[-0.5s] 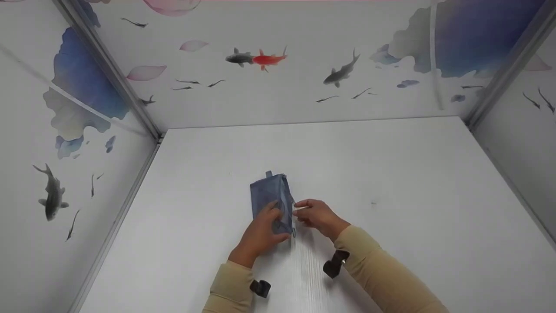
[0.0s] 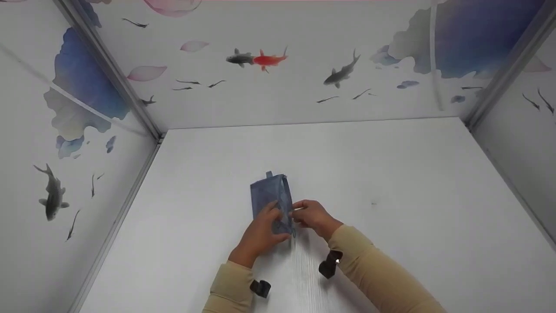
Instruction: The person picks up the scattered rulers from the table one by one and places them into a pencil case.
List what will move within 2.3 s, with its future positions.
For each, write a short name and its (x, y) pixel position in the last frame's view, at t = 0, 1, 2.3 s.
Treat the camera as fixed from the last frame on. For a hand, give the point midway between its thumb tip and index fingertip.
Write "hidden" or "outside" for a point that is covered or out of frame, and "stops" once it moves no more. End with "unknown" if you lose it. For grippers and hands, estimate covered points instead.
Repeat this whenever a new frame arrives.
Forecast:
right hand: (295, 212) (301, 209) (332, 213)

